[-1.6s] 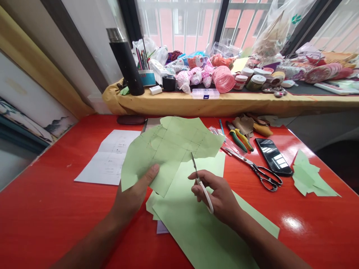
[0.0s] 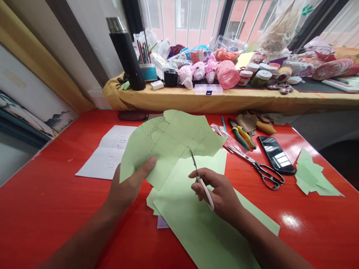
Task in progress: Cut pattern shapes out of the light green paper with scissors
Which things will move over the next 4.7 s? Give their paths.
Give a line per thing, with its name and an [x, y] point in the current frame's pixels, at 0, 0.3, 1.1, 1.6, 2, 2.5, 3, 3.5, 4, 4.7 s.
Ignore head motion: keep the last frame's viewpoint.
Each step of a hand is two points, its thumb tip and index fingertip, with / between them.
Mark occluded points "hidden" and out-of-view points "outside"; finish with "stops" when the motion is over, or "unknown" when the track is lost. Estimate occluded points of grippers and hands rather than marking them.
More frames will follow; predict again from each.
left hand: [158, 156]/[154, 147] [160, 156]/[157, 146] [159, 156]/[156, 147] [157, 154]/[156, 148] [157, 155]/[155, 148] [156, 157]/[156, 152] [159, 159]/[158, 165] [156, 157]/[155, 151] [151, 153]/[149, 146] [153, 151]/[152, 149]
right hand: [189, 184]/[191, 181] [190, 183]/[190, 180] [190, 183]/[190, 181] [188, 184]/[189, 182] [187, 185]/[189, 183] [187, 186]/[189, 182] [189, 184]/[189, 182] [188, 185]/[190, 182] [184, 191]/[186, 187] [186, 189]/[187, 187]

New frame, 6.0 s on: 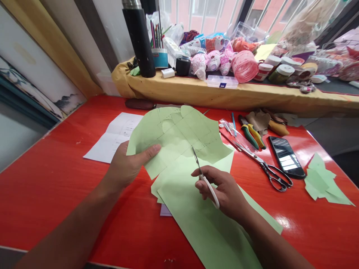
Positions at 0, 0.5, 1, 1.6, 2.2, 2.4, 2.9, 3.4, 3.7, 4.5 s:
left hand: [163, 145]/[161, 138] [164, 145]/[161, 139] [164, 145]/[162, 140] [164, 146]/[162, 140] [165, 145]/[162, 140] [164, 144]/[163, 139] [164, 145]/[163, 141] [160, 144]/[158, 139] [160, 143]/[158, 141] [163, 140]/[162, 129]
right hand: [193, 181]/[193, 179] [192, 181]/[193, 179] [193, 182]/[193, 179] [193, 181]/[193, 179] [192, 181]/[194, 180] [192, 181]/[194, 180] [192, 182]/[193, 179] [190, 187]/[189, 181] [191, 188]/[190, 182] [204, 185]/[190, 181]

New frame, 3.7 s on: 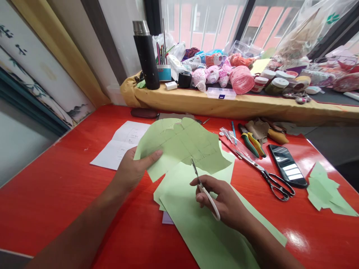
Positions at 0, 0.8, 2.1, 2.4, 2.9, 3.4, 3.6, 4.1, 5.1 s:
light green paper with drawn pattern: [179, 145] [181, 148] [181, 145] [186, 154] [180, 173] [179, 184] [179, 183] [175, 155] [186, 155]
white-handled scissors: [203, 189] [205, 187] [231, 163] [236, 163] [229, 166] [219, 172] [219, 170] [212, 180] [208, 184]
left hand: [163, 151]/[162, 148] [166, 148]/[166, 137] [169, 153]/[163, 138] [174, 159]/[173, 153] [141, 135]/[164, 136] [173, 171]/[175, 171] [177, 169]/[176, 175] [162, 144]/[166, 142] [173, 154]/[177, 154]
right hand: [192, 194]/[191, 189] [205, 191]/[192, 188] [228, 159]/[220, 172] [225, 159]/[229, 170] [220, 164]/[218, 166] [208, 174]/[208, 175] [209, 169]/[209, 173] [209, 182]/[198, 178] [204, 184]/[194, 180]

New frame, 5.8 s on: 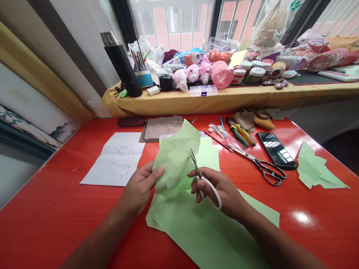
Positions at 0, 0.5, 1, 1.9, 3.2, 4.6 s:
light green paper with drawn pattern: [175, 158] [175, 158] [176, 160] [175, 167] [168, 178] [166, 189]
white-handled scissors: [201, 179] [201, 177] [202, 177] [202, 178] [197, 186] [197, 187]
left hand: [166, 165]/[172, 162] [167, 166]/[173, 165] [168, 167]/[174, 165] [163, 167]/[169, 162] [161, 165]/[164, 163] [163, 170]/[167, 171]
right hand: [195, 181]/[189, 178] [195, 177]/[191, 179] [195, 177]/[191, 178] [194, 179]/[190, 179] [186, 193]/[188, 189] [186, 195]/[187, 190]

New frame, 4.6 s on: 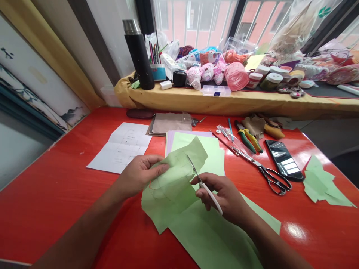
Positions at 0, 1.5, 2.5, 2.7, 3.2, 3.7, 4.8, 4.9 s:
light green paper with drawn pattern: [172, 183] [170, 211] [165, 178] [162, 173] [169, 198] [169, 198] [177, 198] [176, 199]
white-handled scissors: [203, 185] [201, 189] [210, 168] [206, 163] [187, 145] [190, 142] [329, 196] [291, 189]
small light green paper offcut: hidden [195, 160] [322, 177] stops
left hand: [171, 165]/[173, 166] [174, 178]/[175, 185] [160, 151]/[163, 150] [155, 146]/[158, 146] [166, 164]/[173, 165] [167, 164]/[172, 165] [177, 166]/[177, 169] [177, 167]/[178, 170]
right hand: [192, 191]/[192, 187] [194, 198]/[193, 195] [201, 167]/[202, 170] [198, 163]/[200, 166] [187, 152]/[188, 148] [188, 147]/[191, 142] [306, 184]/[302, 186] [281, 183]/[275, 182]

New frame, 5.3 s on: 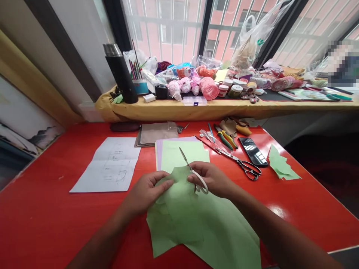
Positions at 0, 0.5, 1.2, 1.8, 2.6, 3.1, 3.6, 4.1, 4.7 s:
light green paper with drawn pattern: [176, 209] [175, 189] [181, 212] [171, 181] [170, 175] [168, 174] [168, 180] stops
white-handled scissors: [192, 172] [205, 161] [197, 174] [201, 171] [200, 173] [195, 180] stops
left hand: [176, 179]/[179, 181] [173, 175]/[172, 164] [180, 184]/[178, 190] [165, 164]/[166, 164] [161, 160]/[164, 161] [158, 160]/[161, 159] [161, 162]/[165, 162] [164, 164]/[168, 165] [163, 164]/[168, 164]
right hand: [185, 178]/[186, 176] [196, 161]/[197, 164] [188, 180]/[193, 180] [195, 172]/[191, 172] [192, 175]/[190, 175] [188, 186]/[186, 184] stops

